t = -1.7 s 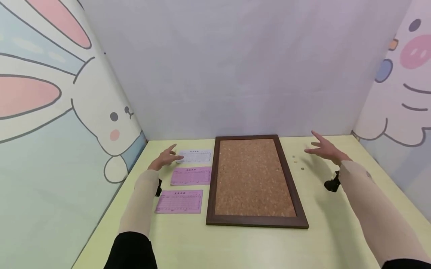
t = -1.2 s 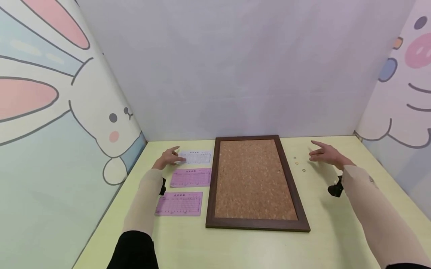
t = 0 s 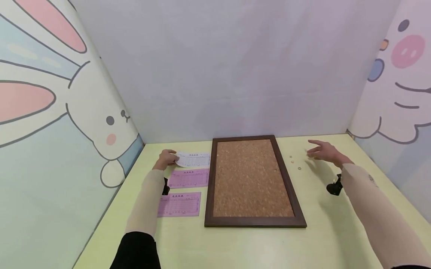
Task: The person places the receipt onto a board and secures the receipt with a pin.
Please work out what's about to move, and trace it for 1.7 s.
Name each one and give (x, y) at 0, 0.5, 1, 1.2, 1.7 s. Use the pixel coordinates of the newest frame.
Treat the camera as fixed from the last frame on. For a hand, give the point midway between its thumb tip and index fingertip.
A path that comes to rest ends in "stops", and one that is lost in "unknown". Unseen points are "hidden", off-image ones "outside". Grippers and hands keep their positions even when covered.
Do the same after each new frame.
white paper receipt: (193, 160) (191, 160) (189, 154) (190, 151) (196, 146)
right hand: (313, 149) (310, 147) (306, 147) (301, 147) (277, 144)

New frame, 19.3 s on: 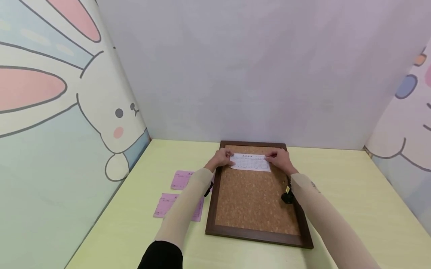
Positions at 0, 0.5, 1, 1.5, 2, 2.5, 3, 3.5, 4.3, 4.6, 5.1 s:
pink paper receipt: (182, 180) (182, 180) (182, 180) (182, 180) (182, 180) (182, 180) (182, 180) (182, 180) (205, 195) (204, 196) (200, 189)
left hand: (234, 160) (235, 161) (235, 161) (236, 161) (235, 159) (213, 153) (183, 170) (177, 177) (180, 178) (177, 177) (169, 174)
right hand: (268, 159) (269, 158) (269, 159) (270, 159) (272, 161) (288, 163) (295, 171) stops

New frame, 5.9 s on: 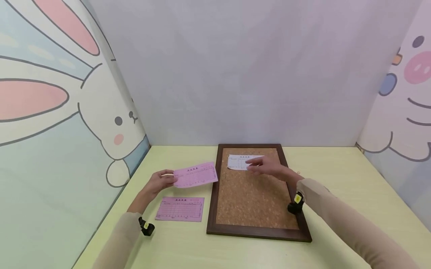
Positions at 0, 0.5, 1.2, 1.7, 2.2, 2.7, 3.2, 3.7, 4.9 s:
pink paper receipt: (195, 176) (202, 174) (223, 162) (238, 166) (244, 176) (245, 178) (245, 178) (241, 178) (242, 175)
left hand: (174, 177) (184, 176) (205, 164) (225, 168) (229, 178) (230, 182) stops
right hand: (248, 168) (225, 168) (248, 161) (263, 163) (268, 174) (266, 181) (266, 183) (284, 169) (301, 171)

